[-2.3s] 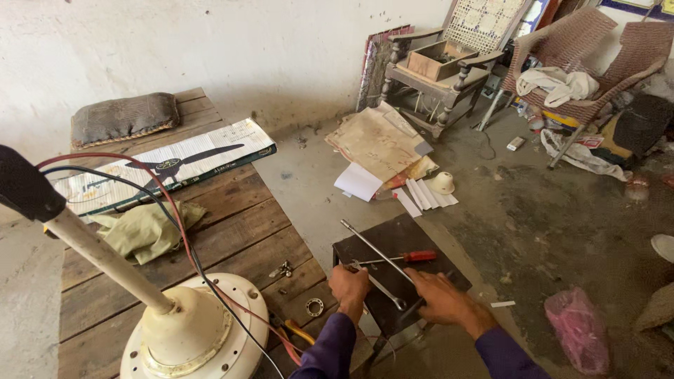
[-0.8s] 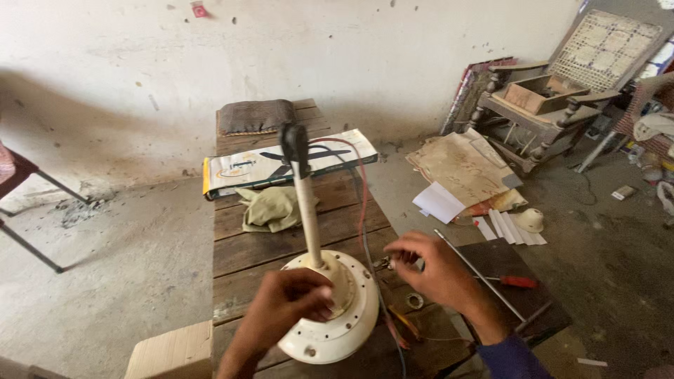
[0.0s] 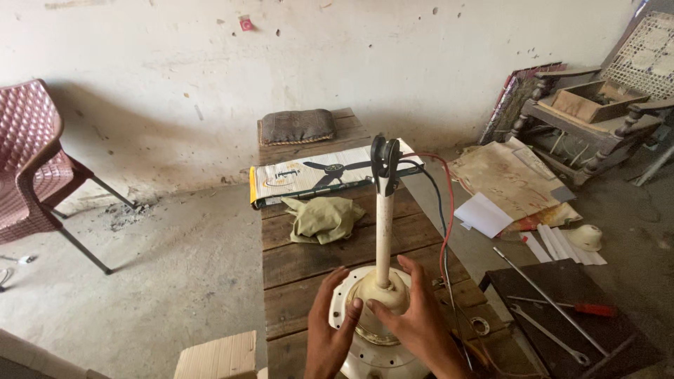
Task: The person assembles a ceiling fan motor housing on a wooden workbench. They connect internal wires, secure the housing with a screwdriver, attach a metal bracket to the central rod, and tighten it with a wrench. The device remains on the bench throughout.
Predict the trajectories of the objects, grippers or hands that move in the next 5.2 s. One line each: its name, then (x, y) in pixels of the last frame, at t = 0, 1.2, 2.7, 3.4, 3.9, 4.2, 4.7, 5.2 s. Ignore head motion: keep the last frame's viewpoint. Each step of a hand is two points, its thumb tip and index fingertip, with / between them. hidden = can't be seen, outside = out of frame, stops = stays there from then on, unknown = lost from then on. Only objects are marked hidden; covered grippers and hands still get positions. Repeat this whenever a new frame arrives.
red and black fan wires: (445, 242) (445, 242) (445, 242) (445, 242) (475, 238) (461, 242) (524, 228) (540, 207)
left hand: (358, 294)/(345, 270) (340, 289)/(325, 265) (312, 284)/(313, 279) (323, 287)/(315, 278) (394, 305)/(355, 259) (390, 304)/(357, 260) (396, 308)/(366, 260) (397, 313)/(365, 262)
right hand: (370, 300)/(398, 253) (392, 325)/(425, 268) (353, 323)/(358, 308) (423, 297)/(459, 287) (495, 330)/(493, 323) (543, 377)/(544, 378) outside outside

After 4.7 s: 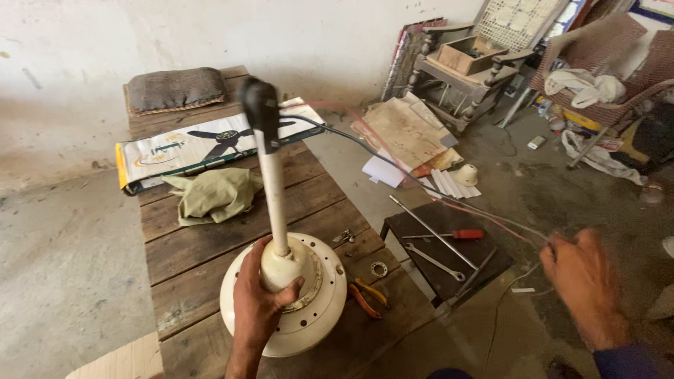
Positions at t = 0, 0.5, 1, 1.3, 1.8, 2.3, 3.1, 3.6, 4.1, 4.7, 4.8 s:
red and black fan wires: (419, 182) (432, 160) (393, 158) (376, 163) (370, 167) (360, 161) stops
left hand: (307, 283)/(272, 239) (309, 288)/(271, 241) (299, 285)/(263, 240) (302, 284)/(265, 239) (308, 282)/(266, 240) (315, 278)/(256, 244) (311, 290)/(260, 248) (314, 288)/(263, 246) (295, 274)/(236, 247) (273, 249)/(272, 238) (270, 249)/(268, 243)
right hand: (546, 253)/(554, 249) (561, 183)/(569, 194) (498, 168)/(489, 165) (455, 202)/(456, 197) (455, 212)/(457, 200) (476, 227)/(475, 221) (478, 250)/(481, 248) (458, 242)/(472, 245) (374, 220)/(372, 209) (277, 251)/(281, 237) (273, 250)/(276, 237)

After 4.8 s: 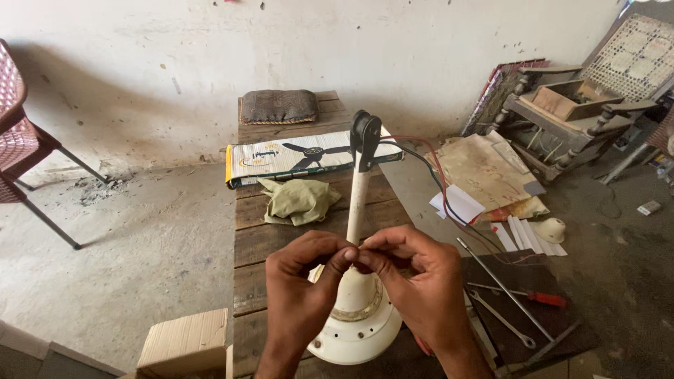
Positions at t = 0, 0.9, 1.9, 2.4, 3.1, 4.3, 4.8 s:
small metal fastener: (358, 249) (387, 208) hidden hidden hidden (404, 177) (405, 182)
left hand: (357, 252)/(355, 247) (381, 199)/(391, 187) (389, 198)/(384, 154) (393, 197)/(384, 150) (411, 199)/(395, 165) (419, 200)/(398, 172) (414, 203)/(395, 174)
right hand: (360, 253)/(362, 244) (395, 223)/(396, 206) (380, 186)/(383, 172) (385, 185)/(388, 177) (413, 192)/(408, 178) (413, 186)/(409, 169) (420, 192)/(420, 178)

